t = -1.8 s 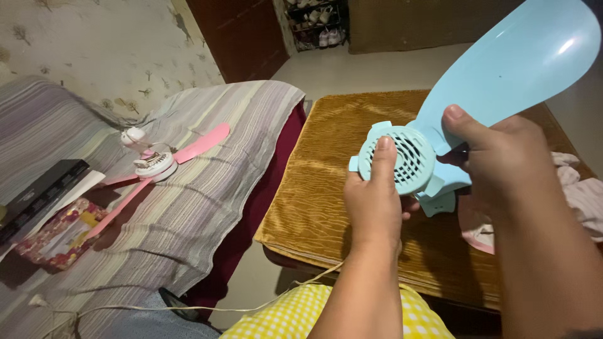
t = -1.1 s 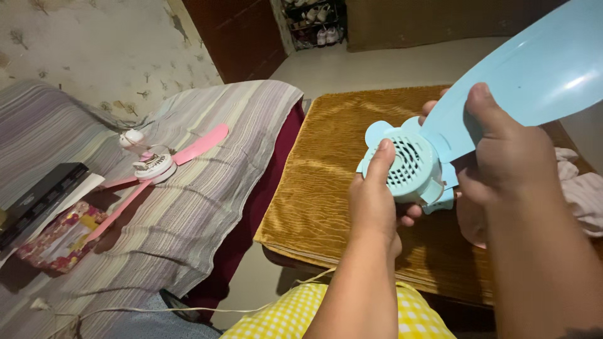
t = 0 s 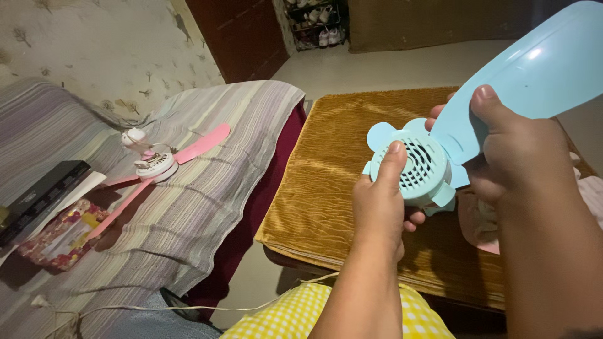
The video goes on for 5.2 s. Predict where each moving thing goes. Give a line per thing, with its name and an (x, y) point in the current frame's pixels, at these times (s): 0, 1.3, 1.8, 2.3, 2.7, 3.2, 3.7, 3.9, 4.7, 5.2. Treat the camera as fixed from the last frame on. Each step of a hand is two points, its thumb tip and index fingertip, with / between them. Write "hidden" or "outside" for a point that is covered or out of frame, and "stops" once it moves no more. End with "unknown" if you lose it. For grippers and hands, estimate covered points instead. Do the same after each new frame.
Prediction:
light blue fan motor body with round grille: (411, 166) (404, 165) (402, 162) (408, 166) (400, 162) (393, 162) (410, 164) stops
light blue plastic fan blade: (523, 75) (519, 66) (523, 77) (521, 73) (515, 78) (507, 70) (528, 72) (524, 72) (524, 76) (528, 81)
left hand: (397, 142)/(411, 161) (387, 143)/(404, 160) (382, 140)/(410, 159) (391, 143)/(404, 155) (385, 140)/(396, 152) (371, 140)/(395, 153) (397, 140)/(409, 159) (403, 137)/(413, 156) (396, 142)/(405, 157) (395, 136)/(404, 149)
right hand: (483, 88)/(465, 95) (470, 89)/(458, 93) (485, 88)/(463, 90) (472, 90)/(457, 96) (468, 94)/(468, 100) (475, 94)/(474, 98) (528, 75)/(484, 78) (514, 75)/(479, 83) (520, 79)/(480, 85) (527, 83)/(486, 85)

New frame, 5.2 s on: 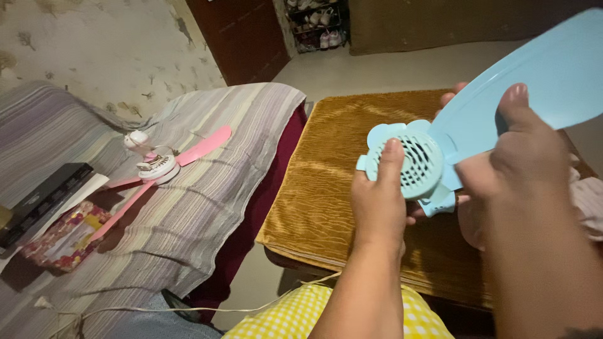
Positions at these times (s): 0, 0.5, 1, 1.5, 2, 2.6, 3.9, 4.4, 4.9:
light blue plastic fan blade: (524, 85) (528, 88) (527, 77) (526, 77) (530, 74) (526, 81) (512, 71) (501, 66) (506, 66)
left hand: (393, 139)/(402, 152) (395, 139)/(402, 146) (401, 142)/(405, 151) (393, 138)/(400, 141) (398, 138)/(400, 139) (393, 136)/(412, 149) (380, 139)/(404, 150) (380, 141)/(396, 157) (386, 140)/(398, 154)
right hand: (522, 87)/(483, 88) (540, 90)/(495, 84) (525, 77)/(494, 82) (539, 79)/(502, 74) (528, 73)/(492, 75) (513, 77)/(486, 68) (491, 72)/(471, 67) (467, 96)/(476, 66) (470, 98)/(485, 66)

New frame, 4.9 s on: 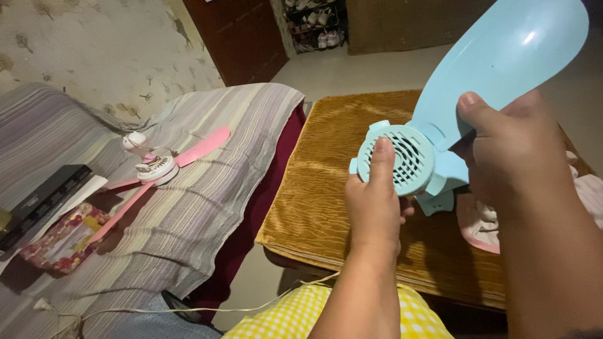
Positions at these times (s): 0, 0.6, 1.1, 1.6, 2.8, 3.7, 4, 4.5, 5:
light blue fan motor body with round grille: (397, 161) (392, 160) (391, 158) (392, 159) (404, 159) (384, 159) (396, 159) (408, 158) (402, 160)
light blue plastic fan blade: (501, 64) (505, 65) (505, 67) (503, 63) (522, 81) (475, 59) (496, 59) (513, 59) (514, 66)
left hand: (383, 139)/(395, 153) (376, 139)/(389, 148) (370, 137)/(386, 141) (371, 135)/(388, 144) (387, 136)/(402, 141) (363, 140)/(391, 150) (382, 138)/(398, 152) (399, 137)/(411, 147) (389, 138)/(406, 154)
right hand: (466, 96)/(480, 64) (467, 94)/(464, 86) (471, 92)/(476, 89) (468, 88)/(483, 63) (493, 89)/(469, 99) (467, 85)/(447, 88) (456, 96)/(456, 81) (473, 100)/(487, 69) (473, 94)/(463, 82)

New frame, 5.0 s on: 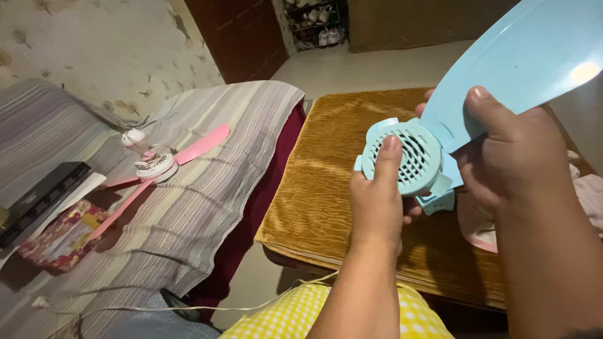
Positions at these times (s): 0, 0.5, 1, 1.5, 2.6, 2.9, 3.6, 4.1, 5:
light blue plastic fan blade: (518, 64) (524, 63) (527, 67) (529, 76) (528, 84) (518, 64) (517, 55) (511, 58) (513, 59)
left hand: (390, 137)/(408, 153) (402, 140)/(410, 144) (396, 137)/(415, 154) (400, 136)/(415, 148) (391, 134)/(411, 140) (385, 138)/(406, 145) (418, 140)/(426, 153) (405, 137)/(423, 150) (408, 142)/(424, 155)
right hand: (476, 92)/(466, 80) (481, 94)/(477, 80) (480, 84)/(462, 86) (502, 87)/(480, 89) (508, 87)/(479, 92) (490, 77)/(471, 76) (474, 90)/(498, 71) (466, 93)/(458, 82) (469, 94)/(459, 87)

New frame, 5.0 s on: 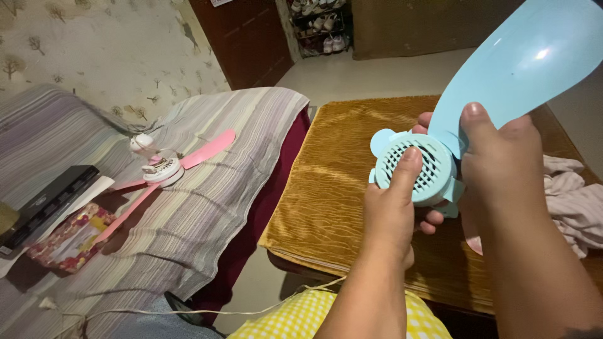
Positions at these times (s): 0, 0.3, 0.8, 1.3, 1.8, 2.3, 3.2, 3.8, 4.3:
light blue fan motor body with round grille: (415, 169) (420, 171) (421, 170) (430, 168) (426, 169) (408, 163) (414, 167) (419, 169) (422, 169)
light blue plastic fan blade: (516, 70) (521, 65) (535, 78) (550, 88) (543, 85) (512, 57) (515, 63) (514, 67) (527, 70)
left hand: (412, 150)/(428, 163) (417, 151)/(434, 165) (419, 151)/(435, 163) (426, 149)/(443, 158) (420, 149)/(443, 163) (395, 146)/(420, 155) (421, 150)/(429, 162) (429, 152)/(434, 162) (433, 152)/(439, 163)
right hand: (473, 103)/(463, 96) (477, 101)/(469, 93) (485, 97)/(464, 103) (512, 99)/(493, 104) (505, 95)/(486, 98) (484, 87)/(458, 101) (465, 108)/(451, 104) (472, 105)/(459, 100) (482, 105)/(463, 104)

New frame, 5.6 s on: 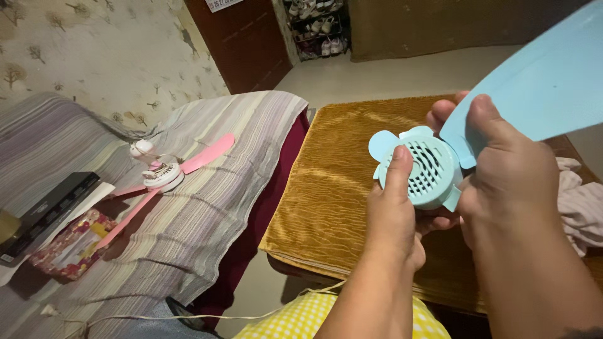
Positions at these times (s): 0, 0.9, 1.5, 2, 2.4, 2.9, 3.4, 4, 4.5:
light blue plastic fan blade: (535, 85) (515, 76) (516, 72) (519, 72) (540, 86) (532, 77) (544, 96) (520, 70) (519, 74)
left hand: (397, 148)/(430, 156) (429, 154)/(433, 160) (420, 152)/(431, 167) (430, 157)/(436, 169) (434, 158)/(439, 171) (424, 153)/(439, 170) (427, 153)/(440, 166) (414, 149)/(429, 157) (428, 155)/(435, 167)
right hand: (485, 98)/(463, 101) (472, 111)/(462, 103) (470, 110)/(464, 100) (474, 110)/(469, 99) (501, 94)/(476, 101) (483, 99)/(463, 103) (512, 98)/(485, 101) (482, 97)/(457, 103) (480, 114)/(463, 111)

